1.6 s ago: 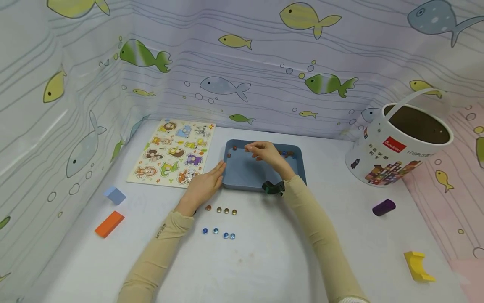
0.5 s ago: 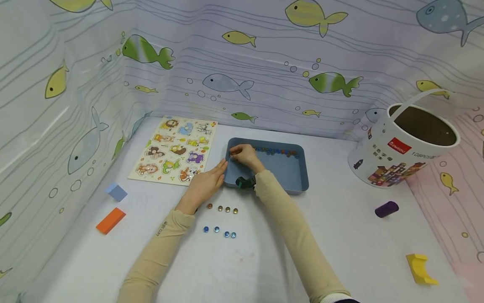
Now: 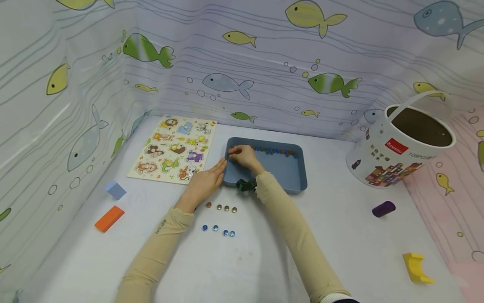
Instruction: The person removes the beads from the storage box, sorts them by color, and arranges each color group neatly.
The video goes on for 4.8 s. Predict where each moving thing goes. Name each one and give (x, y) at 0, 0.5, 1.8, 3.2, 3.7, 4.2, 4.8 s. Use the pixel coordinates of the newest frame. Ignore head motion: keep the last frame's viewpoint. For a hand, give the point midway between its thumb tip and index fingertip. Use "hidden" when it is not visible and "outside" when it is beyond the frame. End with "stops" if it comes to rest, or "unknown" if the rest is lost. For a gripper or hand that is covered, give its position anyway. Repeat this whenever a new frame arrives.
amber glass bead: (228, 155) (243, 155) (241, 210) stops
amber glass bead: (234, 146) (234, 146) (234, 146) (234, 146) (233, 146) (231, 149) (246, 148)
right hand: (225, 155) (238, 154) (236, 212) (236, 143) (230, 146) (225, 149) (242, 146)

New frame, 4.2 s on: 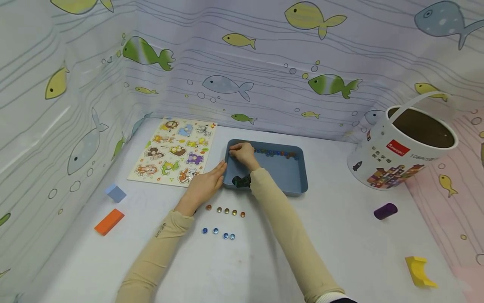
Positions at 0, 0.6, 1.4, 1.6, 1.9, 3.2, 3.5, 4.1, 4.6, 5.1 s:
amber glass bead: (231, 151) (246, 150) (252, 210) (251, 212) stops
amber glass bead: hidden hidden (255, 150) (255, 150) (255, 150) (255, 150) (255, 150) (253, 153) (260, 160) (262, 205)
right hand: (225, 150) (242, 148) (248, 209) (247, 213) (246, 215) (251, 148) (250, 149) (248, 152) (256, 161) (257, 207)

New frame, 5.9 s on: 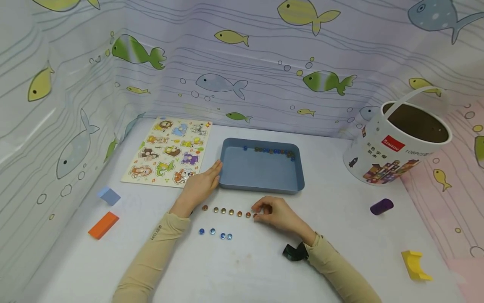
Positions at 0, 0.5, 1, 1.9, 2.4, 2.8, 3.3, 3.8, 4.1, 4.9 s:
amber glass bead: (256, 149) (256, 149) (256, 149) (253, 153) (255, 148) (260, 158) (264, 185) (267, 215) (264, 217) (263, 217)
right hand: (249, 215) (264, 167) (256, 144) (249, 153) (250, 148) (255, 158) (259, 185) (264, 215) (260, 219) (272, 170)

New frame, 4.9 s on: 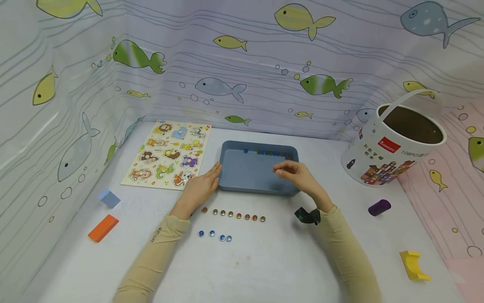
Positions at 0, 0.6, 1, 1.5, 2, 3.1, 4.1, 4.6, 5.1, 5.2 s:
amber glass bead: (259, 152) (259, 152) (259, 152) (258, 154) (269, 160) (271, 219) stops
right hand: (271, 172) (258, 149) (255, 153) (253, 154) (265, 160) (267, 221) (278, 154) (271, 148) (266, 153) (265, 154)

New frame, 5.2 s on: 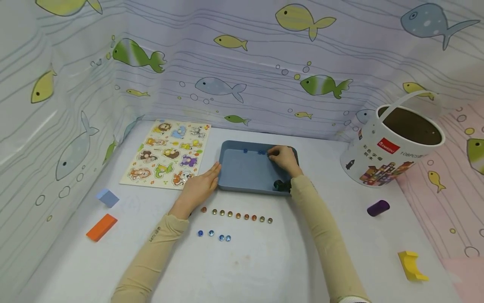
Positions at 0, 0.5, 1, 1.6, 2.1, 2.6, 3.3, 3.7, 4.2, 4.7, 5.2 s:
amber glass bead: (268, 154) (269, 152) (280, 163) (279, 213) (276, 222) stops
right hand: (265, 154) (264, 151) (276, 163) (276, 216) (273, 224) (274, 206) (258, 147) (242, 144) (239, 151) (243, 154) (245, 156)

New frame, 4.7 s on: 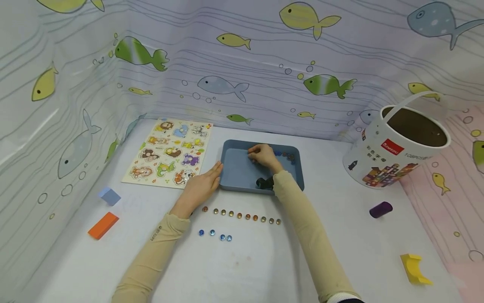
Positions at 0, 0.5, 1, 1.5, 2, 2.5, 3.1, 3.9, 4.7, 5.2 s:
blue glass bead: (249, 153) (251, 156) (243, 180) (235, 226) (234, 236) stops
blue glass bead: hidden hidden (269, 152) (269, 152) (269, 152) (269, 152) (269, 152) (267, 154) (261, 153) (261, 172)
right hand: (245, 154) (247, 156) (240, 181) (230, 229) (229, 238) (239, 212) (271, 146) (264, 152) (257, 153) (257, 173)

